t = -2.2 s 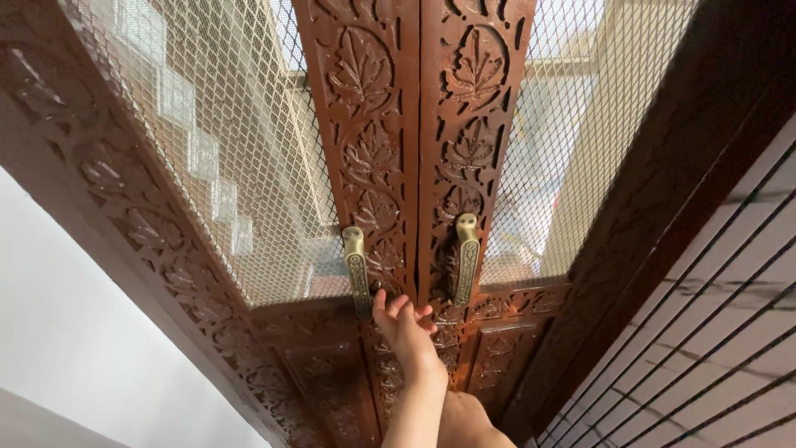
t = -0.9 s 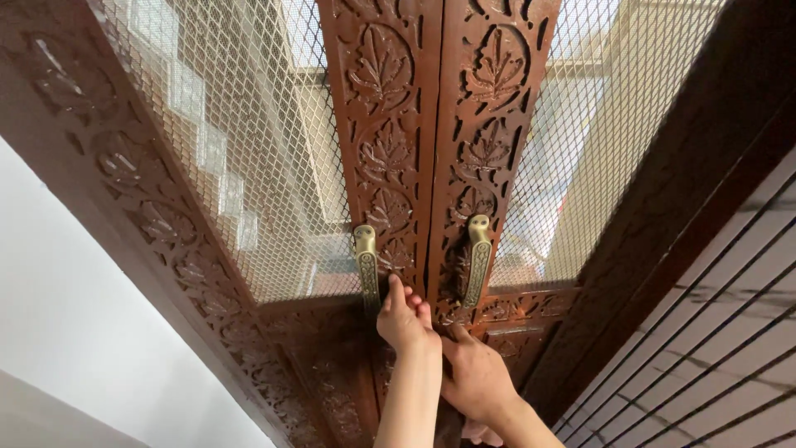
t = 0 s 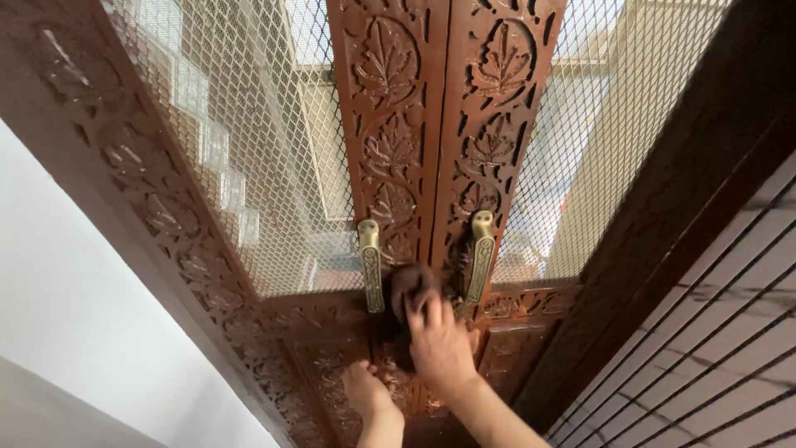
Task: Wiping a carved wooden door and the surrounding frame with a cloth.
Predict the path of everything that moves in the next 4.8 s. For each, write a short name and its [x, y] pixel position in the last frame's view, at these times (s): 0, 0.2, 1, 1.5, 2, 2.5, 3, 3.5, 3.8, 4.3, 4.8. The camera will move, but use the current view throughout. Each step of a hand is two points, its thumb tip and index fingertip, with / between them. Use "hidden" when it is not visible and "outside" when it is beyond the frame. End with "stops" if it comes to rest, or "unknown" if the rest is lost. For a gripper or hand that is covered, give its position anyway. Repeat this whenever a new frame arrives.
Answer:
brown cleaning cloth: [410, 296] [417, 389] [431, 285] [452, 391] [503, 327] [430, 343] [461, 339] [452, 333] [360, 402] [331, 374] [312, 406]
left hand: [360, 366]/[368, 363] [348, 361]/[358, 372] [377, 352]/[384, 359] [399, 341]/[404, 344] [432, 347]/[443, 355] [376, 360]/[387, 362] [360, 382]/[373, 383] [324, 417]/[341, 417] [302, 425]/[320, 424] outside outside
right hand: [423, 347]/[417, 305] [422, 407]/[418, 372] [426, 320]/[440, 278] [456, 402]/[452, 365] [523, 339]/[522, 310] [429, 357]/[446, 326] [438, 344]/[457, 331] [421, 353]/[436, 321] [367, 415]/[363, 377] [346, 394]/[329, 359] [324, 411]/[301, 379]

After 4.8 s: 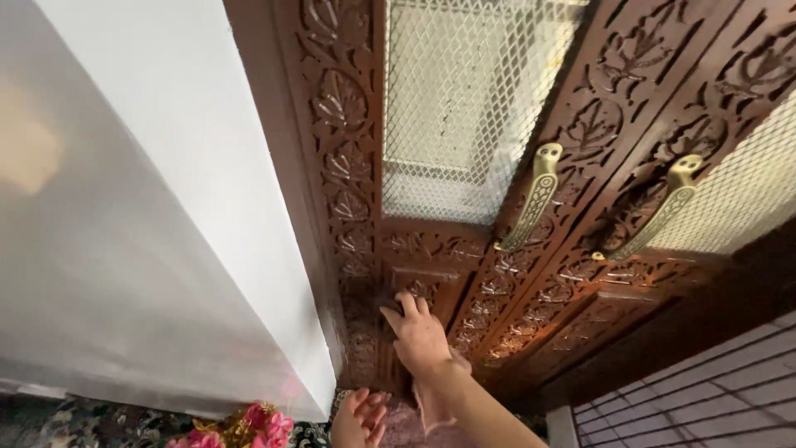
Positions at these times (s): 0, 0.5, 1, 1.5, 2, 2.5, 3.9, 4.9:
brown cleaning cloth: [392, 326] [359, 265] outside hidden outside outside outside outside
left hand: [350, 390]/[366, 392] [336, 346]/[349, 348] outside outside outside outside [646, 207]/[625, 156] [629, 29]/[633, 35]
right hand: [403, 333]/[383, 299] [369, 286]/[357, 273] outside unknown

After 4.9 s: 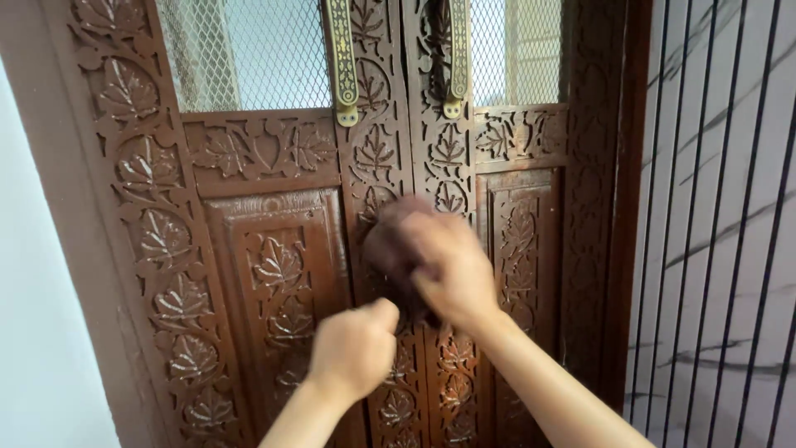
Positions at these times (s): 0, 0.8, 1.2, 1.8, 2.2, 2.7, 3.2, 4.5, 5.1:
brown cleaning cloth: [398, 243] [414, 256] [456, 272] [544, 241] [603, 234] [577, 328] [585, 324] [563, 260] [491, 309]
left hand: [382, 330]/[386, 330] [413, 185]/[392, 141] [430, 189]/[406, 146] [482, 235]/[477, 161] [488, 235]/[484, 160] [498, 231]/[494, 156] [478, 232]/[479, 168] [483, 280]/[484, 226] [486, 304]/[469, 253]
right hand: [426, 287]/[408, 244] [415, 243]/[417, 188] [461, 253]/[445, 215] [559, 239]/[536, 205] [615, 224]/[594, 186] [599, 362]/[589, 323] [590, 354]/[600, 310] [567, 250]/[544, 215] [492, 322]/[498, 291]

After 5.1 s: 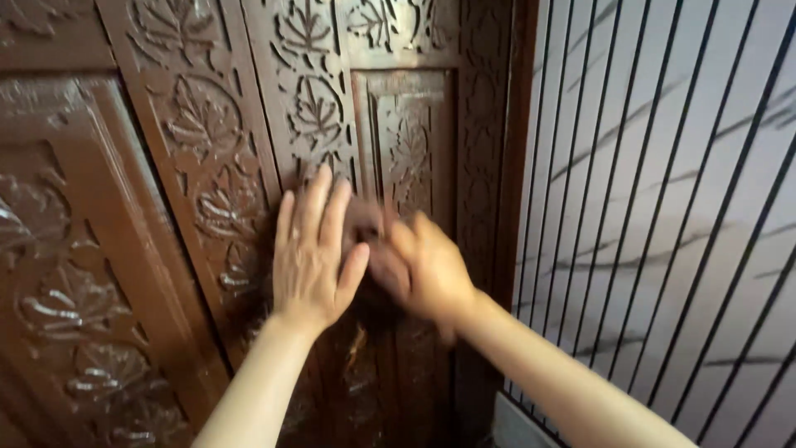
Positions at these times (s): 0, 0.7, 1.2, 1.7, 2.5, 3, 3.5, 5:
brown cleaning cloth: [376, 249] [408, 321] [441, 333] [416, 414] [444, 229] [415, 341] [346, 412] [333, 427]
left hand: [366, 244]/[339, 182] [389, 355]/[403, 333] [353, 370]/[376, 369] [399, 240]/[399, 239] [390, 285]/[384, 290] [414, 308]/[397, 293] [337, 385]/[324, 367] [333, 423]/[321, 398]
right hand: [378, 264]/[382, 227] [410, 320]/[427, 261] [467, 349]/[433, 306] [441, 426]/[412, 382] [453, 268]/[472, 205] [427, 321]/[409, 282] [400, 231]/[410, 226] [422, 242]/[428, 240]

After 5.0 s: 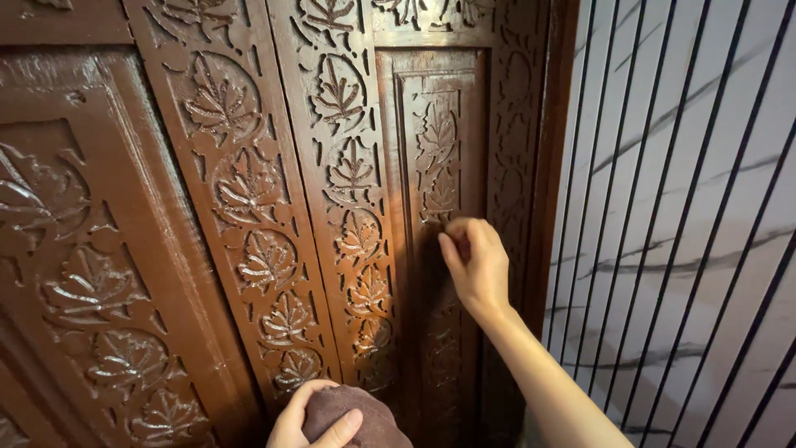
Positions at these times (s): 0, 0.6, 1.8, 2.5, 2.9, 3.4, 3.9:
brown cleaning cloth: [354, 421] [349, 424] [366, 404] [328, 436] [252, 295] outside outside
left hand: [355, 416]/[343, 391] [354, 416]/[339, 395] [354, 381]/[342, 356] [177, 425]/[215, 401] outside outside outside
right hand: [447, 236]/[454, 233] [472, 222]/[477, 216] [505, 232]/[525, 239] outside/[294, 431] [265, 341]/[233, 285] outside/[109, 435] outside

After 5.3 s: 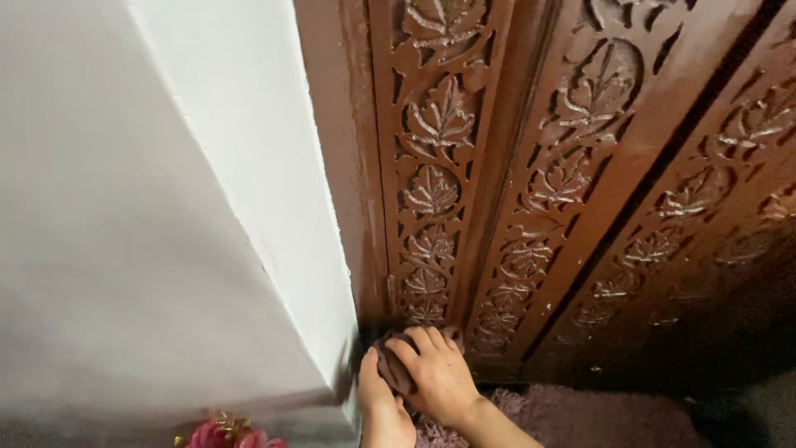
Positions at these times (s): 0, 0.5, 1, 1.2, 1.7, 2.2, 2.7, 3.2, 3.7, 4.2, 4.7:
brown cleaning cloth: [398, 361] [408, 363] [428, 353] [447, 350] [615, 201] [564, 289] [516, 404] [546, 399] [560, 399] [547, 383] [483, 398]
left hand: [364, 353]/[382, 341] [377, 347]/[394, 339] [389, 325]/[425, 320] [410, 330]/[439, 321] [474, 310]/[529, 309] [426, 305]/[445, 309] [493, 338]/[499, 341] [502, 313]/[507, 320] [507, 342]/[507, 359] [528, 341]/[522, 340] [457, 361]/[460, 360]
right hand: [398, 385]/[387, 343] [420, 384]/[409, 333] [434, 360]/[441, 322] [463, 354]/[481, 308] [591, 238]/[645, 178] [560, 320]/[597, 278] [512, 423]/[527, 379] [531, 398]/[549, 370] [547, 403]/[566, 368] [556, 373]/[562, 340] [523, 315]/[529, 311]

